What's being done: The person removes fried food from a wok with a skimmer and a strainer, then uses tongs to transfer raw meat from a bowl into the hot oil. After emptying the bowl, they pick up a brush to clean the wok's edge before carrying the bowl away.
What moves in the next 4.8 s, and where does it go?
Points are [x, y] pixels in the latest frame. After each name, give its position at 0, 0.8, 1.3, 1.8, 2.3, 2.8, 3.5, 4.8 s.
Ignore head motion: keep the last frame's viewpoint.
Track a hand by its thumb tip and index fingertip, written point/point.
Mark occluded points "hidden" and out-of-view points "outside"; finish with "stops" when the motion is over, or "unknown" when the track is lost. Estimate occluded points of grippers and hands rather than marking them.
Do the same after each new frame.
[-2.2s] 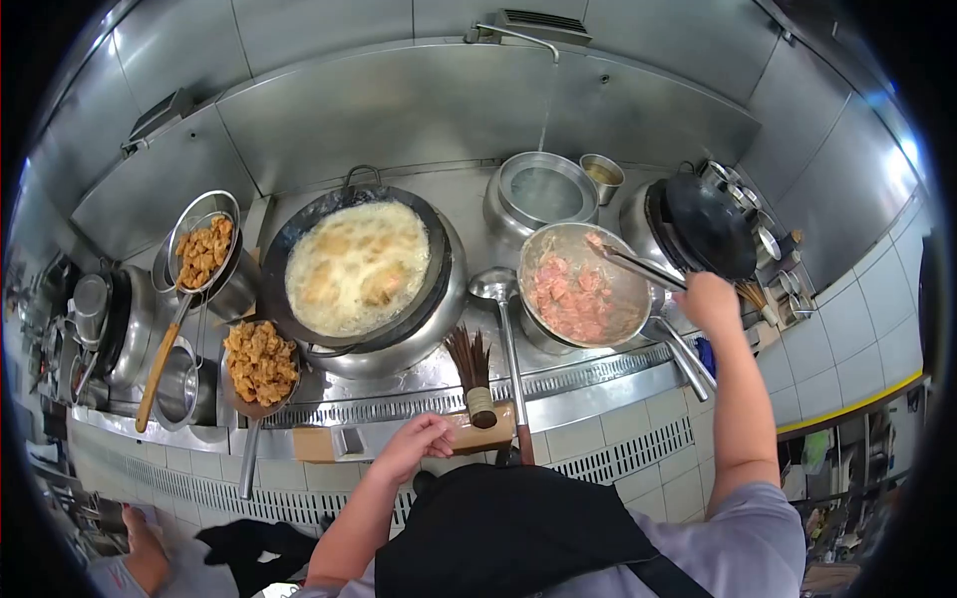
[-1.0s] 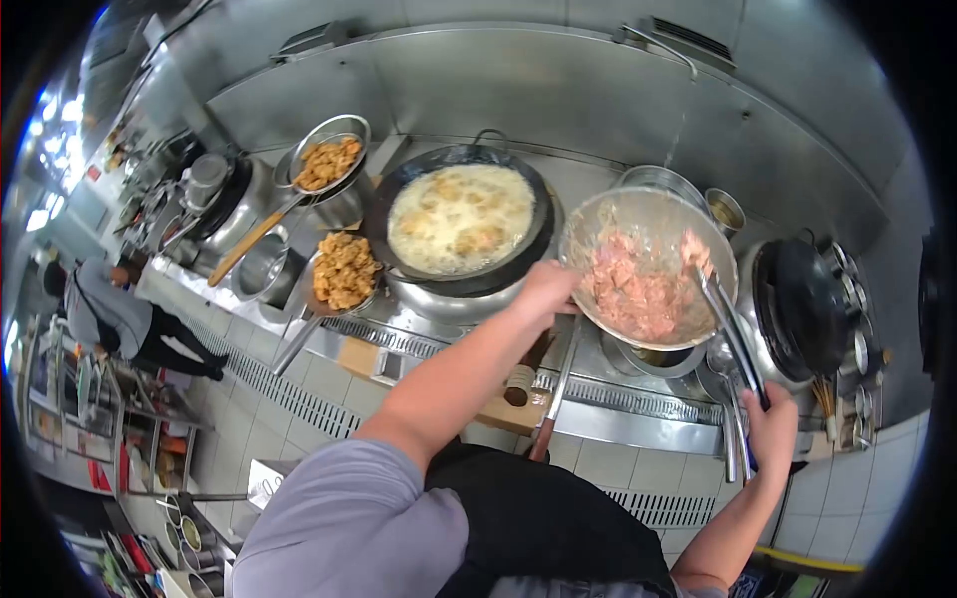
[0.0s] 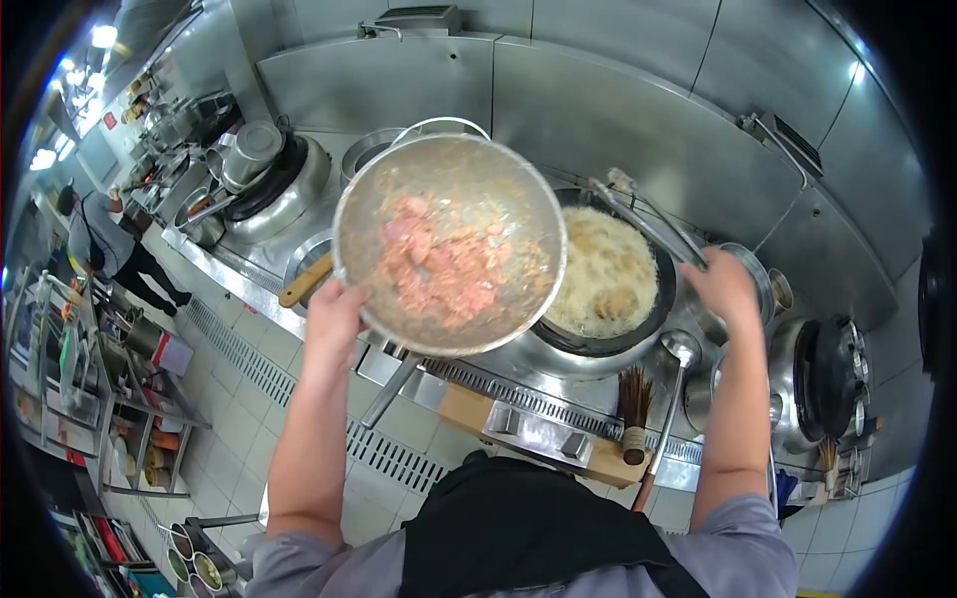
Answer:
large steel mixing bowl: [450, 245] [542, 212] [560, 222] [555, 223] [530, 221] [568, 230] [587, 231] [572, 214]
metal tongs: [655, 226] [683, 272] [689, 251] [664, 238] [673, 220] [630, 249] [619, 268] [642, 286]
left hand: [364, 286]/[371, 278] [466, 199]/[457, 205] [483, 191]/[470, 196] [482, 196]/[472, 198] [455, 190]/[443, 195] [496, 196]/[484, 197] [521, 192]/[510, 196] [512, 184]/[501, 182]
right hand: [690, 266]/[707, 254] [711, 305]/[720, 299] [728, 294]/[738, 273] [700, 273]/[708, 267] [694, 254]/[706, 252] [668, 284]/[678, 272] [655, 306]/[667, 290] [681, 329]/[694, 319]

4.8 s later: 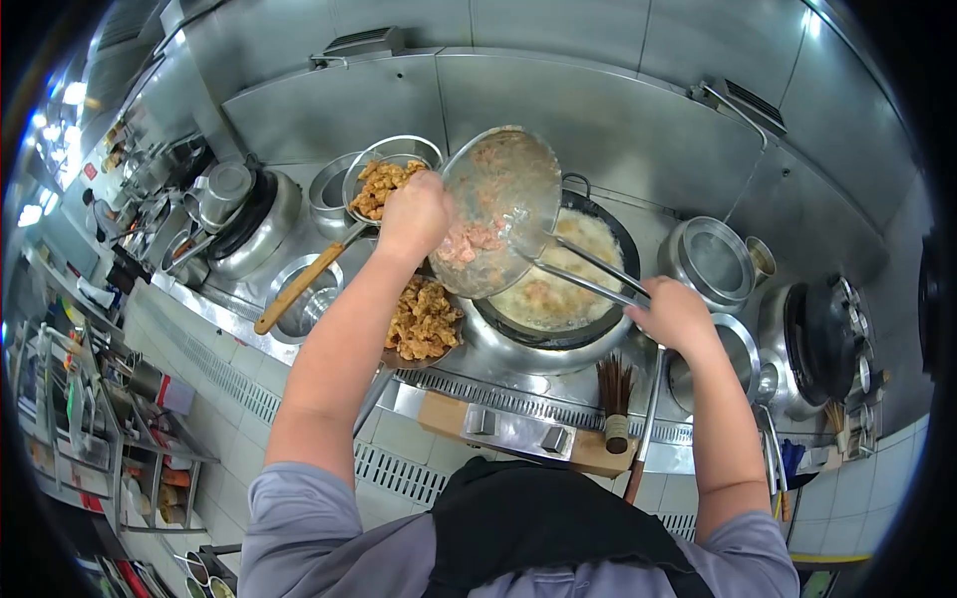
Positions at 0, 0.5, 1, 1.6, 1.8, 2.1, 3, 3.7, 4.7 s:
large steel mixing bowl: [495, 212] [488, 214] [515, 209] [486, 202] [478, 196] [501, 196] [513, 186] [542, 183] [491, 164]
metal tongs: [589, 272] [635, 271] [589, 252] [581, 287] [584, 256] [539, 250] [579, 243] [586, 238] [605, 264]
left hand: [442, 193]/[434, 193] [437, 194]/[428, 194] [450, 189]/[442, 189] [430, 182]/[425, 177] [423, 176]/[419, 172] [446, 170]/[440, 171] [471, 156]/[469, 155] [491, 151]/[485, 150] [449, 132]/[446, 129]
right hand: [635, 310]/[650, 298] [662, 298]/[675, 294] [625, 293]/[635, 275] [622, 315]/[633, 308] [623, 293]/[638, 283] [580, 282]/[587, 272] [622, 269]/[631, 262] [600, 271]/[614, 287] [616, 309]/[638, 304]

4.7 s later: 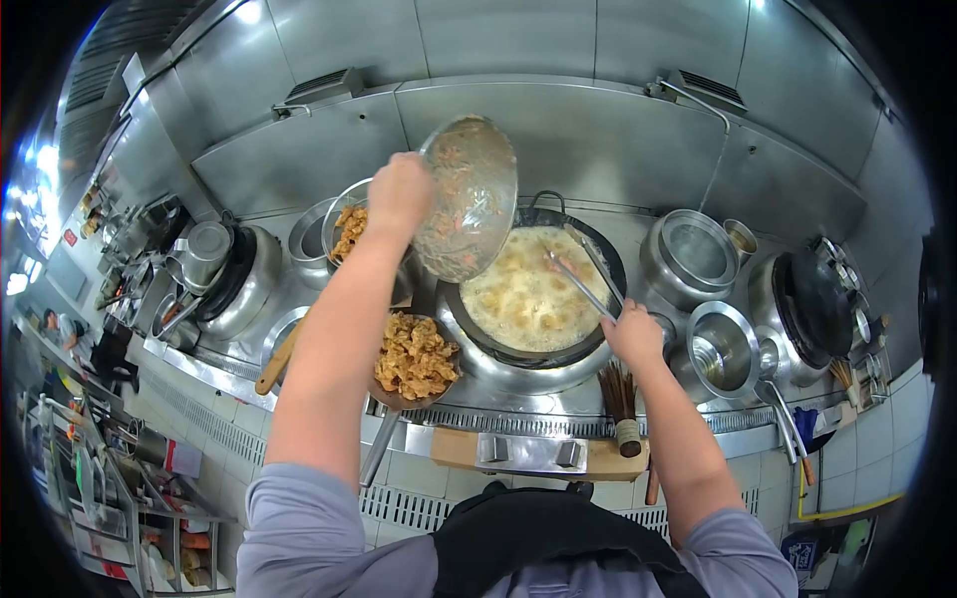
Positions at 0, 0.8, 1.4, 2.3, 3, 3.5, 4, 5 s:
large steel mixing bowl: [465, 199] [378, 256] [383, 252] [483, 274] [734, 344] stops
metal tongs: [591, 278] [590, 254] [624, 342] [528, 429] stops
bamboo wok brush: [622, 410] [622, 410] [622, 410] [622, 410] [622, 410] [622, 410] [628, 381] [626, 399]
left hand: [420, 171]/[416, 169] [300, 297]/[306, 299] [307, 295]/[312, 297] [408, 320]/[409, 314] [713, 367]/[708, 370] [642, 389]/[631, 375] [515, 352]/[507, 337] [536, 345]/[525, 355]
right hand: [608, 319]/[628, 310] [612, 277]/[614, 275] [625, 383]/[651, 370] [549, 454]/[559, 436] outside [635, 534]/[641, 519] [612, 412]/[633, 383] [619, 451]/[630, 416]

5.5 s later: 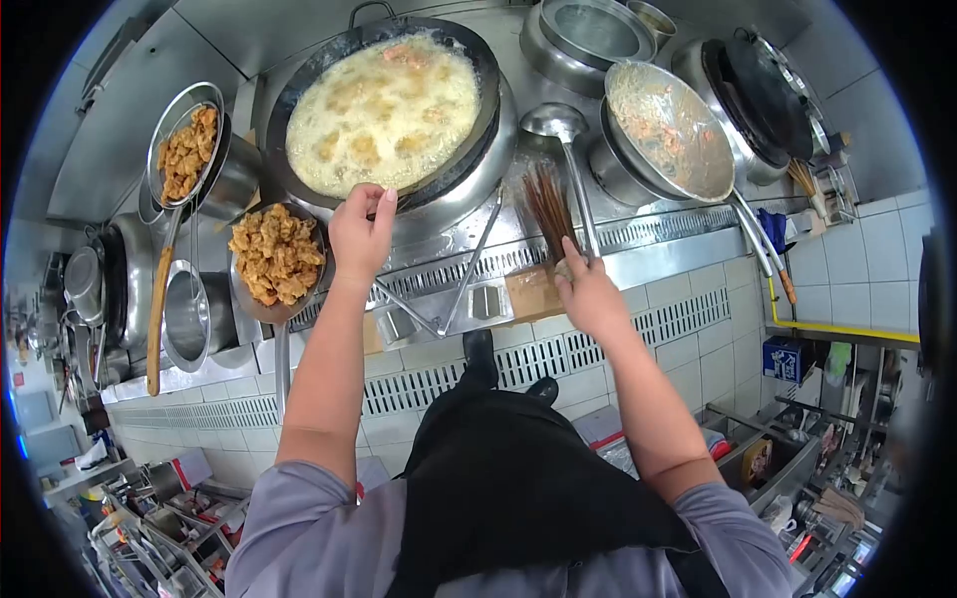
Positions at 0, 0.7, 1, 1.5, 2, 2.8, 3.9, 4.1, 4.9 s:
bamboo wok brush: [555, 227] [561, 243] [560, 256] stops
left hand: [391, 194]/[382, 197] [393, 195]/[379, 187] [411, 187]/[390, 195] [395, 182]/[389, 202] [404, 185]/[396, 190] [393, 234]/[375, 211] [393, 240]/[376, 220] stops
right hand: [560, 282]/[567, 242] [561, 320]/[578, 277] [520, 375]/[527, 378] [469, 314]/[468, 317] [477, 321]/[473, 323] [471, 315]/[477, 306] [478, 306]/[473, 306] stops

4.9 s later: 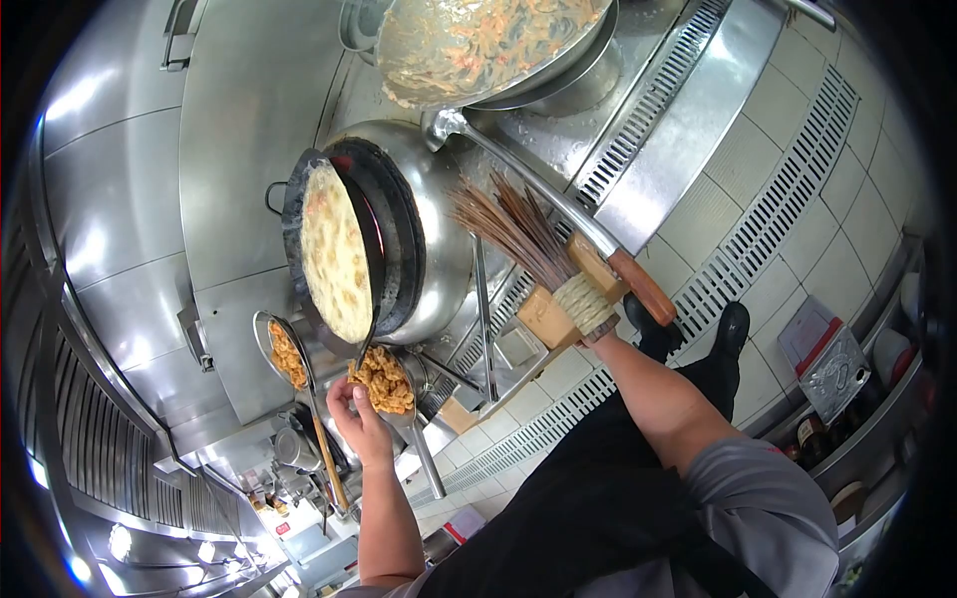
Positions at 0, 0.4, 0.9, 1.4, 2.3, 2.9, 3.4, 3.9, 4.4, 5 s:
large steel mixing bowl: [493, 42] [493, 42] [493, 42] [493, 42] [493, 42] [493, 42] [493, 42] outside hidden hidden
left hand: [357, 387]/[346, 379] [359, 385]/[347, 376] [361, 387]/[349, 378] [362, 390]/[351, 381] [354, 404]/[341, 396] [337, 400]/[322, 391] [389, 416]/[383, 403] [449, 379]/[446, 352] unknown
right hand: [572, 309]/[571, 312] [572, 308]/[571, 312] [570, 307]/[568, 311] [571, 310]/[569, 313] [662, 326]/[667, 333] [757, 257]/[756, 262] [528, 82]/[562, 106] outside unknown

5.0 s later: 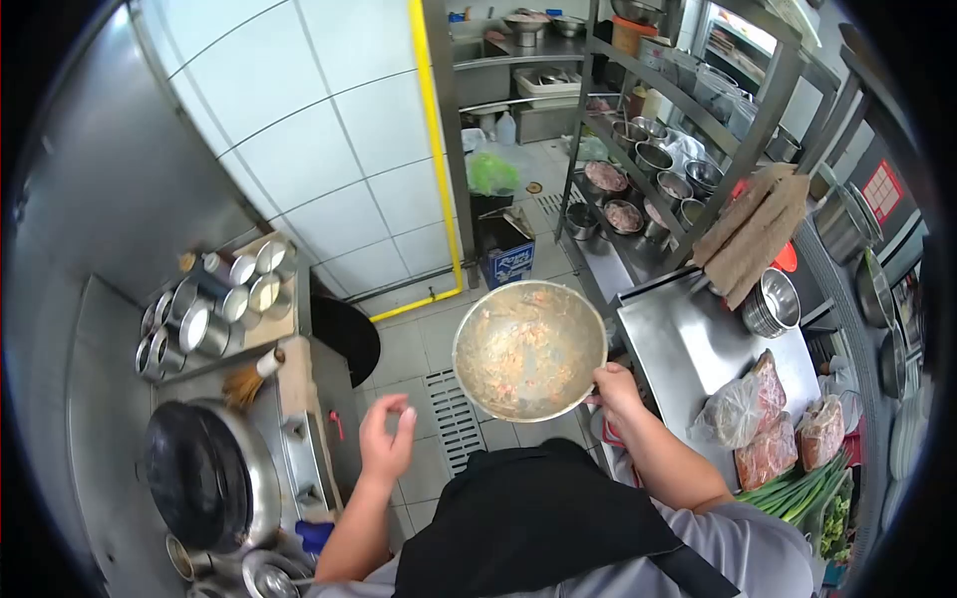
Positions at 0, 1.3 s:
large steel mixing bowl: [529, 351] [513, 87]
left hand: [406, 410]/[399, 398] [490, 60]/[483, 52]
right hand: [592, 372]/[586, 371] [536, 98]/[534, 103]

